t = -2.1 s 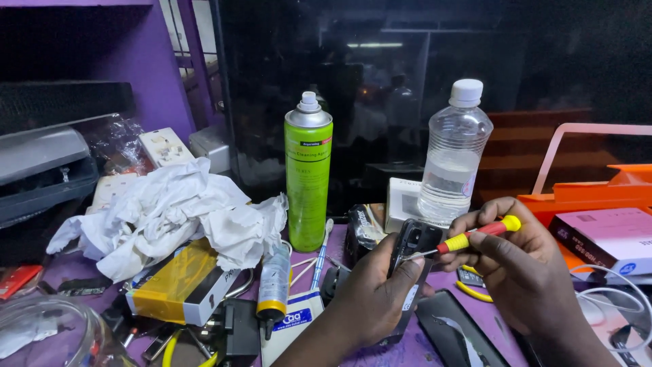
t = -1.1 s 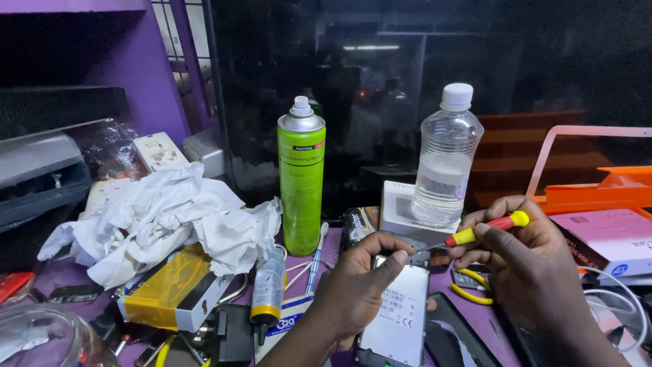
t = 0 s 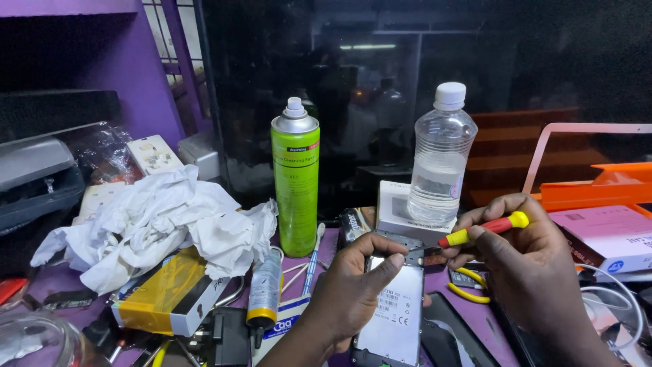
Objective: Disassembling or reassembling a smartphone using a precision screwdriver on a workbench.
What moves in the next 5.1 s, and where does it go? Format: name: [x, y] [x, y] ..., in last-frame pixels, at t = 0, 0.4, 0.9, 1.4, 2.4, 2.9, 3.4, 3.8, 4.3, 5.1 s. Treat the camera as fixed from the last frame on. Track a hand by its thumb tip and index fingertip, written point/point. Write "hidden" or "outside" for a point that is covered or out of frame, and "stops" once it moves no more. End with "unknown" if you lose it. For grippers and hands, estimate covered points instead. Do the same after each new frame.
smartphone with back cover removed: [393, 301] [392, 302] [390, 302] [385, 298] [386, 291] [384, 293] [386, 295] [383, 285] [376, 274] [376, 270]
red and yellow precision screwdriver: [472, 233] [469, 235] [467, 236] [457, 239] [439, 259] [436, 263] [434, 267] [433, 268] [427, 261] [423, 255]
left hand: [403, 257]/[405, 256] [401, 256]/[404, 255] [397, 255]/[400, 254] [392, 252]/[395, 249] [398, 266]/[390, 224] [395, 265]/[386, 224] [397, 268]/[392, 225] [386, 269]/[384, 224] [377, 264]/[353, 217] [375, 264]/[352, 217]
right hand: [477, 234]/[487, 217] [471, 234]/[486, 221] [470, 234]/[483, 223] [458, 232]/[472, 231] [434, 261]/[453, 252] [430, 268]/[447, 255] [426, 272]/[449, 263] [432, 264]/[452, 280] [434, 266]/[439, 261] [438, 261]/[440, 254]

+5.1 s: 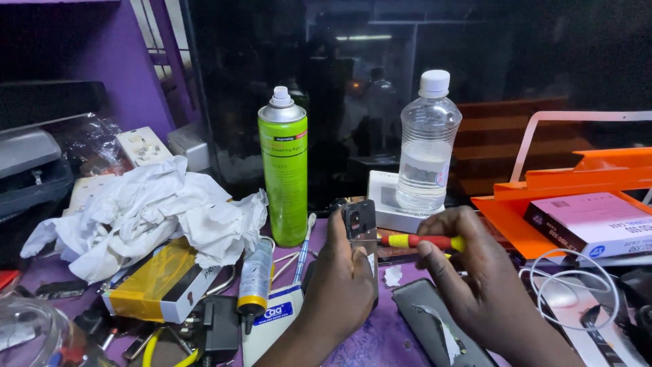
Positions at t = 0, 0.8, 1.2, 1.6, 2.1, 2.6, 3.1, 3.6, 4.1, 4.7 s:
smartphone with back cover removed: [365, 256] [366, 259] [362, 258] [362, 264] [362, 261] [373, 261] [375, 245] [399, 224] stops
red and yellow precision screwdriver: [410, 241] [409, 248] [404, 244] [404, 245] [406, 246] [434, 238] [437, 290] [464, 292] stops
left hand: [364, 250]/[342, 205] [364, 251]/[346, 207] [359, 247]/[341, 205] [358, 251]/[346, 207] [359, 246]/[345, 201] [365, 246]/[369, 202] [365, 229]/[366, 193] [397, 272]/[410, 269] [398, 275]/[411, 265] [404, 276]/[416, 278]
right hand: [423, 245]/[426, 240] [417, 246]/[433, 273] [410, 249]/[416, 241] [412, 243]/[427, 272] [414, 242]/[421, 266] [444, 225]/[446, 243] [394, 273]/[400, 292] [416, 246]/[414, 261] [420, 246]/[415, 261] [413, 251]/[404, 239]

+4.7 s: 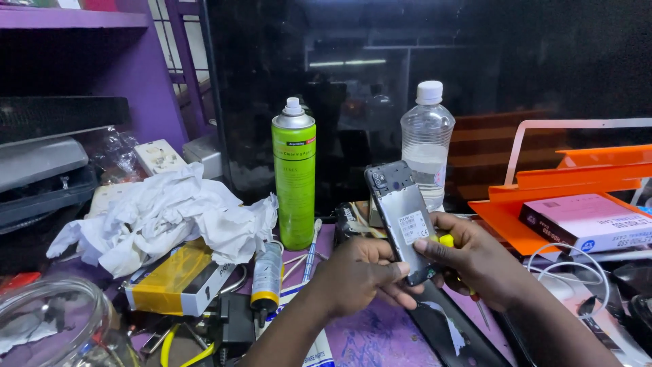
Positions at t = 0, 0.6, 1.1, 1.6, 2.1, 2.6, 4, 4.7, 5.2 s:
smartphone with back cover removed: [404, 222] [408, 230] [407, 225] [396, 231] [383, 210] [374, 208] [378, 222] stops
red and yellow precision screwdriver: [465, 279] [454, 288] [456, 289] [450, 294] [489, 264] [466, 252] [476, 280] [475, 287] [469, 289]
left hand: [409, 267]/[420, 270] [410, 278]/[409, 291] [412, 271]/[429, 267] [409, 255]/[398, 290] [390, 237]/[399, 248] [366, 222]/[385, 220] [365, 226]/[371, 247] [365, 226]/[365, 250] [364, 227]/[354, 248]
right hand: [416, 245]/[407, 235] [407, 251]/[397, 245] [407, 248]/[400, 240] [402, 260]/[400, 251] [469, 235]/[444, 218] [472, 242]/[468, 241] [460, 279]/[465, 281] [467, 261]/[465, 266] [457, 263]/[461, 269]

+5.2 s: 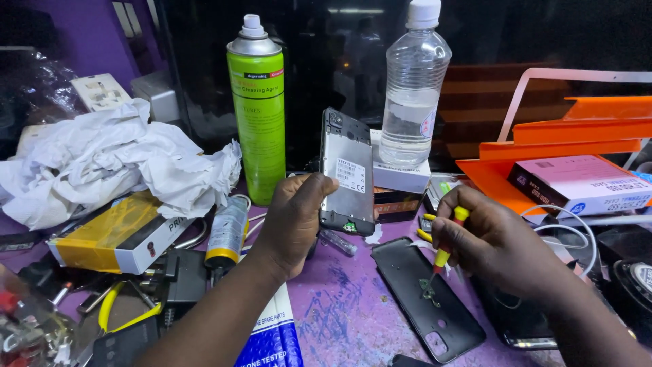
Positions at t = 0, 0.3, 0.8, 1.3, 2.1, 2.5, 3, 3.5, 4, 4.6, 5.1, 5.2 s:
smartphone with back cover removed: [347, 173] [338, 166] [356, 195] [372, 221] [370, 221] [370, 222] [370, 222] [370, 222] [370, 223] [366, 186] [339, 176] [339, 174]
red and yellow precision screwdriver: [445, 250] [459, 230] [452, 171] [442, 182] [447, 181] [446, 182] [445, 186] [447, 185] [448, 186] [469, 171] [418, 201] [418, 203]
left hand: [333, 179]/[320, 202] [332, 184]/[362, 170] [350, 211]/[356, 175] [382, 217]/[393, 206] [388, 217]/[384, 214] [383, 213]/[379, 217] [388, 220]/[381, 224] [385, 218]/[379, 221] [384, 220]/[381, 217] [361, 198]/[371, 164] [342, 178]/[358, 162] [341, 176]/[356, 155]
right hand: [435, 223]/[439, 229] [465, 195]/[459, 201] [446, 156]/[455, 150] [440, 170]/[449, 157] [442, 173]/[453, 154] [442, 175]/[452, 156] [439, 183]/[451, 156] [441, 182]/[452, 154] [442, 181]/[455, 155] [472, 156]/[476, 140] [415, 211]/[434, 188] [416, 210]/[436, 189]

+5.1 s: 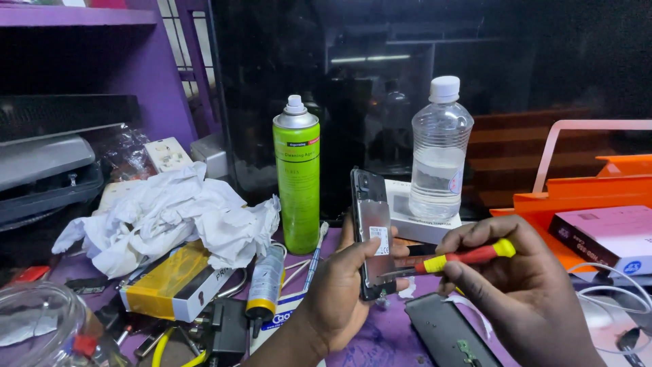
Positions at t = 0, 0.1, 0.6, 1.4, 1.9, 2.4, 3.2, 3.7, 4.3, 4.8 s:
smartphone with back cover removed: [374, 233] [373, 231] [371, 230] [367, 231] [364, 230] [356, 224] [357, 225] stops
red and yellow precision screwdriver: [452, 261] [452, 264] [446, 267] [432, 277] [421, 286] [412, 281] [414, 288] stops
left hand: [376, 236]/[391, 219] [376, 234]/[389, 212] [372, 233]/[373, 196] [369, 236]/[363, 195] [357, 232]/[360, 191] [346, 226]/[359, 188] [343, 225]/[359, 189] [347, 231]/[363, 193] [346, 231]/[360, 193] [346, 232]/[357, 191]
right hand: [450, 271]/[468, 248] [450, 271]/[470, 251] [440, 277]/[461, 257] [423, 292]/[434, 277] [423, 288]/[440, 293] [423, 298]/[429, 282] [423, 290]/[429, 306] [425, 287]/[429, 298] [418, 296]/[429, 301] [418, 295]/[424, 301]

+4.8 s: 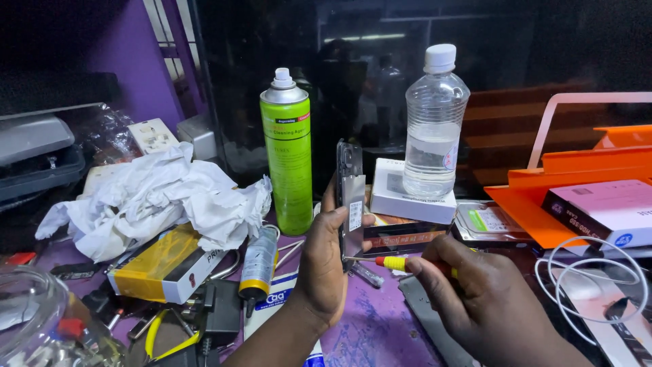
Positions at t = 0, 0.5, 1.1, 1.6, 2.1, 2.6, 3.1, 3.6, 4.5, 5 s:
smartphone with back cover removed: [352, 206] [357, 202] [409, 238] [408, 244] [419, 247] [420, 245] [375, 214] [361, 215] [367, 230] [375, 245]
red and yellow precision screwdriver: [406, 264] [415, 256] [485, 237] [470, 248] [477, 246] [479, 247] [475, 241] [456, 253] [455, 256] [458, 252]
left hand: [338, 208]/[350, 167] [363, 215]/[357, 174] [389, 216]/[409, 204] [391, 215]/[411, 224] [411, 235]/[432, 235] [404, 237]/[402, 263] [361, 195]/[393, 201] [372, 209]/[377, 201] [376, 220]/[380, 208] [382, 235]/[361, 178]
right hand: [412, 269]/[418, 275] [416, 257]/[416, 269] [438, 220]/[452, 237] [427, 231]/[439, 256] [438, 230]/[443, 243] [443, 225]/[453, 246] [480, 194]/[445, 231] [441, 247]/[453, 237] [441, 250]/[452, 242] [443, 242]/[456, 233]

